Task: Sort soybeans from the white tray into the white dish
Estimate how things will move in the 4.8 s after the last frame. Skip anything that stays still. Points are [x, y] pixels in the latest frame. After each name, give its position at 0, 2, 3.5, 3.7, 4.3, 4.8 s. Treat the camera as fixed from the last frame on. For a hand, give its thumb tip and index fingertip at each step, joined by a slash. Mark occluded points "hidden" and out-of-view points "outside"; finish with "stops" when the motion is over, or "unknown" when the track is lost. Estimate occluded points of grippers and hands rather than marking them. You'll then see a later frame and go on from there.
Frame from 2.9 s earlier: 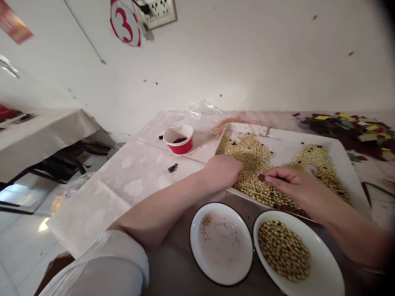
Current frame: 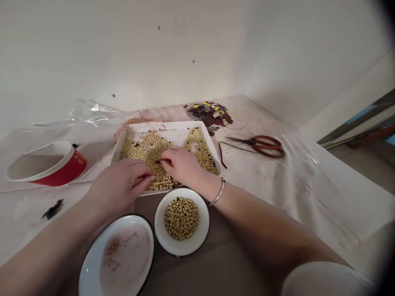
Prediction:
small dark red sandpaper piece: [158, 161] [151, 162] [167, 151] [169, 150] [167, 153] [167, 155]
left hand: [154, 176]/[152, 179] [143, 173]/[143, 163] [155, 182]/[150, 184] [156, 182]/[151, 182] [148, 177]/[148, 179] [154, 180]/[148, 181]
right hand: [162, 161]/[160, 164] [148, 166]/[151, 170] [168, 152]/[169, 157] [170, 151]/[171, 155] [169, 154]/[171, 159] [168, 156]/[170, 161]

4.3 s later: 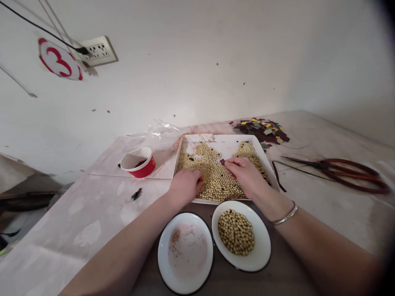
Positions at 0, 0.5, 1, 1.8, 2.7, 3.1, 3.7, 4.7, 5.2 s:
small dark red sandpaper piece: [222, 162] [221, 164] [214, 170] [214, 176] [210, 177] [211, 177] [210, 179] [212, 173] [212, 174]
left hand: [202, 181]/[201, 183] [206, 185]/[201, 185] [210, 178]/[208, 177] [211, 179]/[214, 176] [213, 183]/[206, 184] [210, 178]/[205, 185] [212, 183]/[206, 186] [210, 189]/[209, 187] [202, 189]/[203, 191]
right hand: [224, 163]/[225, 168] [223, 165]/[223, 170] [216, 172]/[216, 176] [213, 180]/[216, 185] [214, 179]/[213, 184] [213, 182]/[213, 185] [212, 180]/[212, 184] [215, 174]/[214, 178] [214, 175]/[214, 179]

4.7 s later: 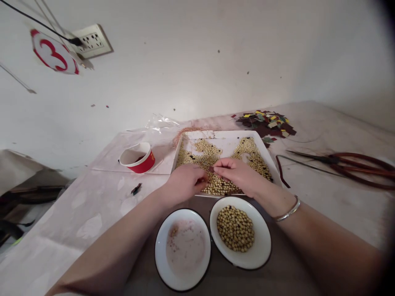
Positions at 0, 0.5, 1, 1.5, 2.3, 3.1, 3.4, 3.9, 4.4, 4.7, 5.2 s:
left hand: [208, 184]/[208, 183] [201, 185]/[202, 186] [200, 184]/[198, 183] [197, 184]/[198, 185] [208, 174]/[208, 175] [209, 176]/[209, 178] [215, 183]/[214, 186] [203, 184]/[201, 184] [198, 183]/[197, 185] [199, 184]/[200, 186] [210, 178]/[209, 179]

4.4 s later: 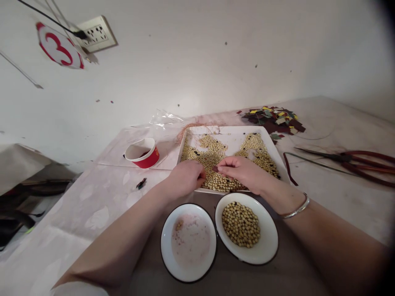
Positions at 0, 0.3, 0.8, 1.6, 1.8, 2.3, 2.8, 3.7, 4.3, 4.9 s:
left hand: [202, 179]/[201, 181] [203, 180]/[204, 181] [215, 174]/[215, 175] [212, 170]/[212, 171] [210, 166]/[210, 169] [213, 178]/[212, 180] [204, 182]/[205, 184] [220, 175]/[221, 171] [216, 170]/[216, 169] [213, 169]/[214, 169]

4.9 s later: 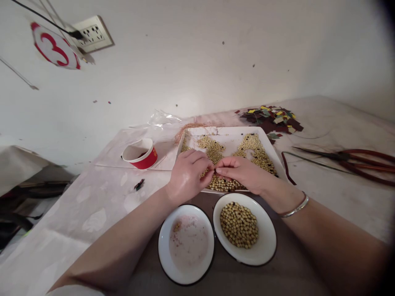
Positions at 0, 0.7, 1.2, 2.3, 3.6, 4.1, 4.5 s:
left hand: [210, 169]/[212, 169] [210, 170]/[211, 171] [221, 180]/[221, 180] [209, 177]/[210, 179] [222, 185]/[221, 188] [212, 187]/[214, 187] [212, 188]/[212, 188]

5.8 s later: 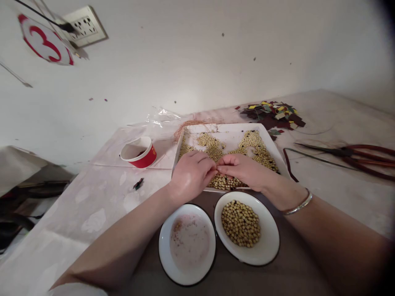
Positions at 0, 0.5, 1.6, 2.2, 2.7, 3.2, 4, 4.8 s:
left hand: [215, 170]/[212, 171] [229, 191]/[226, 192] [214, 168]/[212, 170] [216, 170]/[213, 172] [230, 189]/[229, 190] [209, 181]/[207, 182] [211, 168]/[210, 170] [213, 169]/[212, 172]

